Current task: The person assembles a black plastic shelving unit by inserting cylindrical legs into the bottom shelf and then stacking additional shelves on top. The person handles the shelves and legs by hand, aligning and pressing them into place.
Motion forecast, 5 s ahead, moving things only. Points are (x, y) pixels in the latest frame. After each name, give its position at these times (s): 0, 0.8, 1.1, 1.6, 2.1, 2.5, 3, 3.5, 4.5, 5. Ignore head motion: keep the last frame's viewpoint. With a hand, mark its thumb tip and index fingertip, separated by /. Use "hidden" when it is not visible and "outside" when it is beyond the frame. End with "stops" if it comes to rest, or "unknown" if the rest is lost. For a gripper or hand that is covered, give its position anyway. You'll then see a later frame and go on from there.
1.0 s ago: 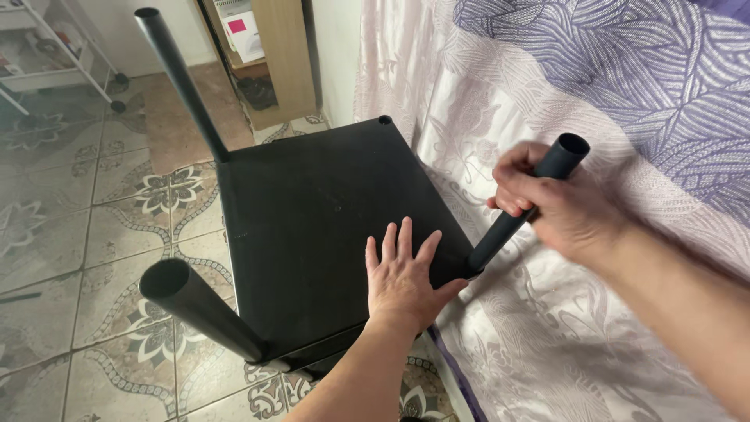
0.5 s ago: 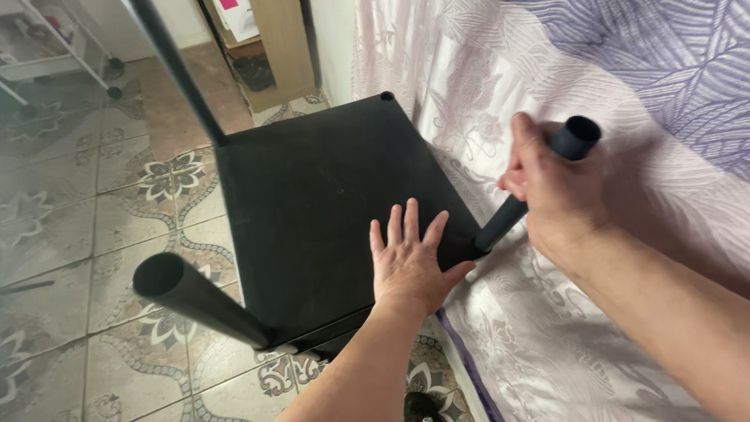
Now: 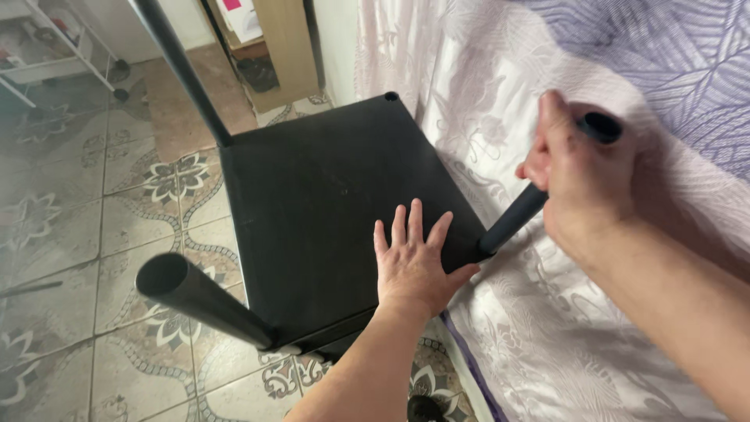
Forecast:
black plastic shelving unit: (337, 217) (337, 217) (337, 217) (337, 217) (337, 217) (337, 217) (342, 203) (351, 199) (358, 216) (365, 211)
black plastic tube leg: (545, 188) (533, 177) (535, 187) (537, 191) (534, 183) (511, 183) (532, 169) (506, 174) (553, 196) (563, 195)
left hand: (478, 269)/(444, 212) (481, 273)/(450, 210) (481, 273)/(450, 211) (475, 276)/(446, 214) (406, 313)/(413, 249) (297, 321)/(274, 336) (274, 257)/(264, 292) (272, 259)/(259, 280) (318, 288)/(283, 315) (315, 277)/(288, 322)
right hand: (533, 106)/(542, 150) (484, 175)/(508, 190) (492, 159)/(509, 185) (497, 158)/(513, 192) (492, 154)/(506, 186) (469, 207)/(477, 202) (483, 159)/(493, 185) (461, 184)/(473, 204) (575, 110)/(573, 140) (551, 139)/(557, 154)

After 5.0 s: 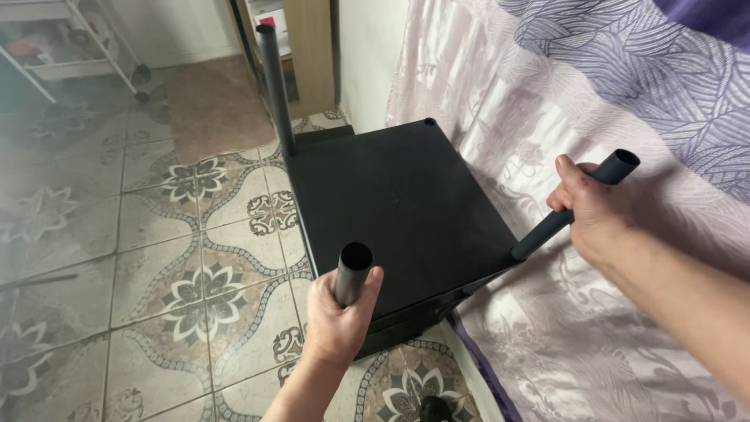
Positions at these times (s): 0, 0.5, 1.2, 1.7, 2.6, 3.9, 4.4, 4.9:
black plastic shelving unit: (393, 223) (400, 223) (424, 226) (424, 226) (424, 226) hidden hidden hidden
black plastic tube leg: (572, 207) (560, 203) (537, 210) hidden hidden hidden hidden hidden
left hand: (379, 268)/(358, 305) (384, 274)/(355, 293) (208, 289)/(208, 285) (188, 211)/(190, 208) (192, 123)/(195, 124) (338, 157)/(338, 151) (344, 185)/(347, 169) (323, 197)/(330, 188)
right hand: (562, 162)/(567, 174) (543, 168)/(547, 178) (514, 89)/(532, 84) (291, 113)/(301, 99) (231, 137)/(243, 138) (342, 187)/(357, 180) (371, 210)/(381, 199) (377, 210)/(382, 200)

